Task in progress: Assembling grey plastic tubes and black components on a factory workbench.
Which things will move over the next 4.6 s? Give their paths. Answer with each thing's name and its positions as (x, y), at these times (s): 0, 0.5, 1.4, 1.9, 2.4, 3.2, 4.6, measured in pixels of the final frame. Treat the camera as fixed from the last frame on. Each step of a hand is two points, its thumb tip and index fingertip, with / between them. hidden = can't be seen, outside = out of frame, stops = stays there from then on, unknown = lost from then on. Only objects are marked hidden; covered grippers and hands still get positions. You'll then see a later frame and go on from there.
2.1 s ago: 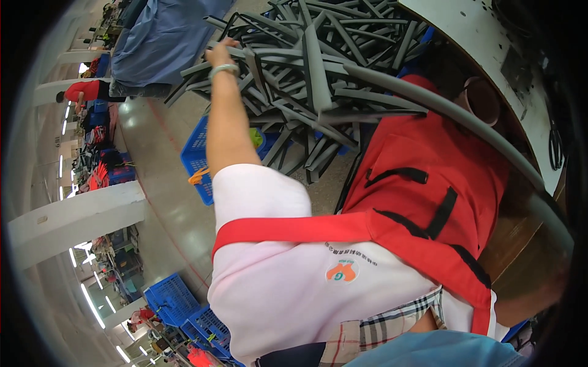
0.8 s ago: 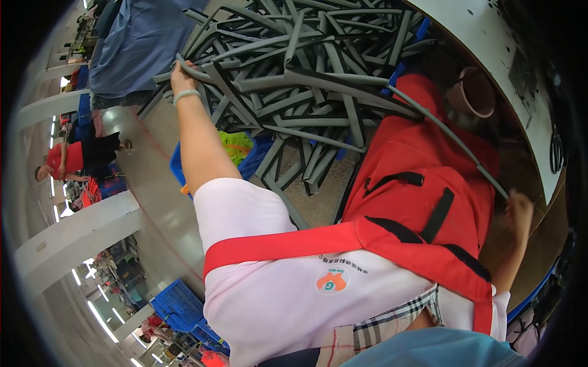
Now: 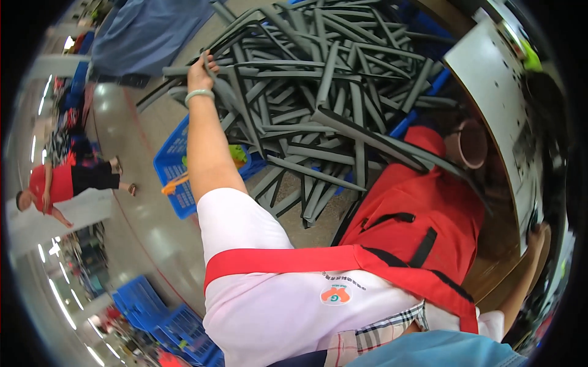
black scissors: (535, 221) (309, 98) (226, 59) (221, 62) (216, 61) (221, 77) (555, 255)
chain of grey tubes with black edging: (345, 127) (317, 172) (307, 176) (303, 177) (304, 175) (312, 177) (485, 231)
left hand: (196, 55)/(203, 53) (197, 64)/(208, 64) (206, 81)/(211, 78) (205, 86)/(211, 82) (205, 85)/(211, 81) (197, 87)/(211, 84) (486, 232)/(485, 226)
right hand: (537, 230)/(540, 221) (372, 107)/(364, 92) (228, 71)/(247, 57) (231, 67)/(243, 61) (228, 67)/(244, 59) (248, 71)/(259, 68) (484, 246)/(507, 213)

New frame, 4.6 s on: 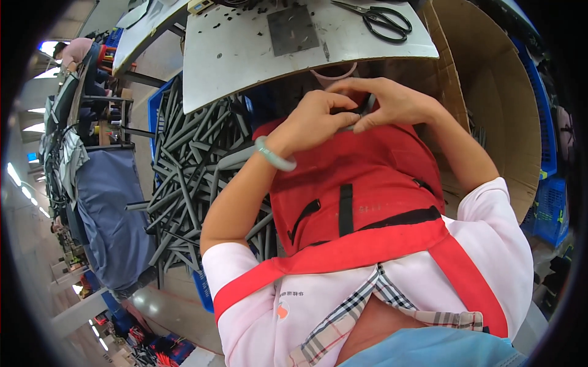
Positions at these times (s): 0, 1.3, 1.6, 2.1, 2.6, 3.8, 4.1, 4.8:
chain of grey tubes with black edging: (347, 121) (289, 10) (316, 9) (315, 70) (320, 26) (315, 40) (356, 76) (334, 44)
left hand: (353, 118)/(354, 114) (275, 13)/(273, 15) (265, 11)/(258, 17) (312, 67)/(307, 79) (286, 34)/(281, 33) (259, 29)/(254, 29) (319, 43)/(319, 49) (295, 57)/(296, 62)
right hand: (361, 129)/(333, 86) (314, 13)/(312, 0) (328, 26)/(325, 8) (329, 79)/(323, 58) (341, 35)/(337, 13) (323, 52)/(315, 36) (307, 116)/(304, 108) (355, 49)/(343, 26)

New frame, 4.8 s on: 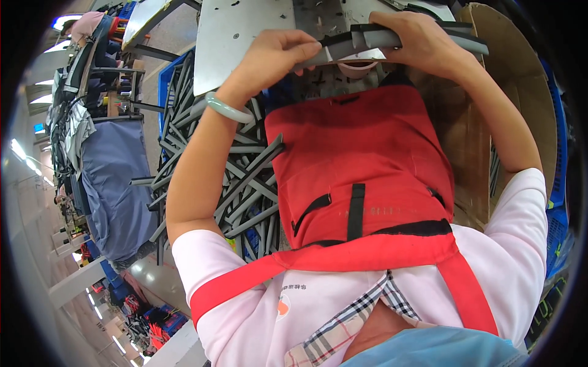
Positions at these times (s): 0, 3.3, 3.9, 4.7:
chain of grey tubes with black edging: (363, 39) (474, 144) hidden hidden
chain of grey tubes with black edging: (263, 158) hidden hidden (230, 188)
left hand: (319, 48)/(319, 53) (347, 146)/(349, 145) (351, 147)/(353, 145) (272, 155)/(259, 142)
right hand: (386, 48)/(375, 21) (466, 156)/(470, 153) (481, 165)/(488, 158) (380, 133)/(376, 128)

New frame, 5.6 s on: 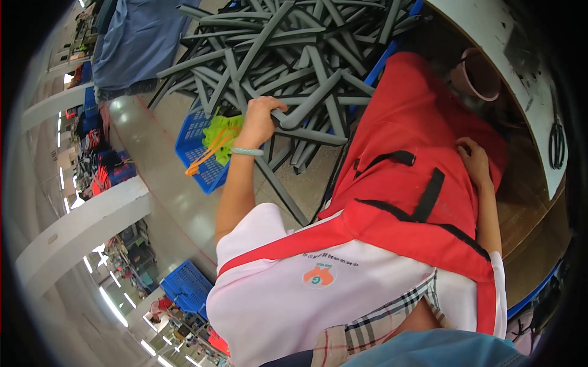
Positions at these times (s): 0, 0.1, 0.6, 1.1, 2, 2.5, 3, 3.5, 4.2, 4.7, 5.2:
chain of grey tubes with black edging: (294, 115) (302, 119) (277, 126) (211, 130) (218, 128) (302, 110) (332, 157) (304, 86) (183, 69) (166, 139) (214, 60)
left hand: (273, 117)/(283, 106) (274, 116)/(284, 100) (249, 113)/(235, 105) (109, 112)/(116, 98) (100, 94)/(106, 76) (250, 68)/(239, 54) (341, 46)/(329, 24) outside (32, 140)/(33, 120) (36, 189)/(37, 166) (93, 109)/(106, 86)
right hand: (461, 148)/(459, 142) (463, 149)/(461, 143) (465, 144)/(463, 138) (461, 144)/(460, 139) (328, 179)/(321, 163) (348, 158)/(339, 148) (356, 210)/(338, 200) (381, 174)/(370, 165) (371, 72)/(370, 48) outside (454, 45)/(434, 31)

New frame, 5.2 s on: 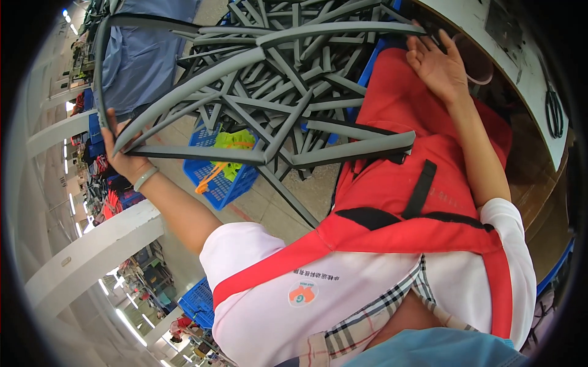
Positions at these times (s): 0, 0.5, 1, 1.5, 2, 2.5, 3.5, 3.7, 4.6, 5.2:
black scissors: (553, 106) (553, 106) (553, 106) (553, 106) (553, 106) (553, 106) (561, 125) (563, 137) (305, 48) (312, 69)
chain of grey tubes with black edging: (211, 78) (274, 163) (314, 130) (314, 118) (272, 106) (265, 122) (285, 130) (306, 115) (316, 101) (314, 105)
left hand: (101, 131)/(112, 109) (214, 97)/(212, 92) (281, 40)/(280, 40) (288, 28)/(281, 29) (252, 23)/(252, 28) (268, 11)/(271, 14) (289, 58)/(292, 58) (287, 54)/(288, 56) (289, 41)/(290, 39) (242, 40)/(250, 38)
right hand: (438, 35)/(417, 24) (429, 90)/(428, 107) (448, 93)/(451, 77) (435, 97)/(432, 86) (421, 77)/(416, 69) (478, 81)/(473, 70) unknown

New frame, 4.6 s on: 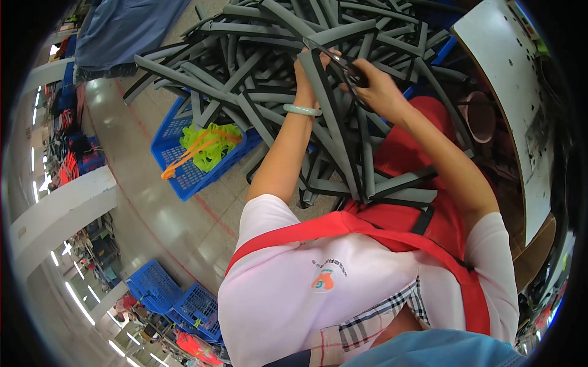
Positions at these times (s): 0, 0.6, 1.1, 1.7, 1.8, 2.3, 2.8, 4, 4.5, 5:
black scissors: (345, 66) (347, 95) (326, 42) (317, 33) (315, 33) (394, 78) (495, 169) (542, 195) stops
chain of grey tubes with black edging: (335, 128) (327, 129) (325, 137) (327, 138) (326, 137) (329, 130) (374, 178) (501, 143) (483, 191) (520, 216)
left hand: (328, 51)/(328, 48) (266, 26)/(277, 28) (278, 50)/(287, 52) (279, 50)/(289, 50) (280, 50)/(290, 51) (288, 53)/(303, 54) (432, 51)/(425, 41) (546, 160)/(544, 152) (487, 211)/(487, 194) (519, 207)/(532, 203)
right hand: (349, 88)/(355, 78) (347, 109)/(350, 93) (328, 54)/(342, 44) (310, 47)/(332, 37) (311, 47)/(333, 38) (395, 95)/(398, 86) (486, 185)/(493, 165) (533, 198)/(535, 192) (521, 245)/(528, 235) (517, 228)/(529, 213)

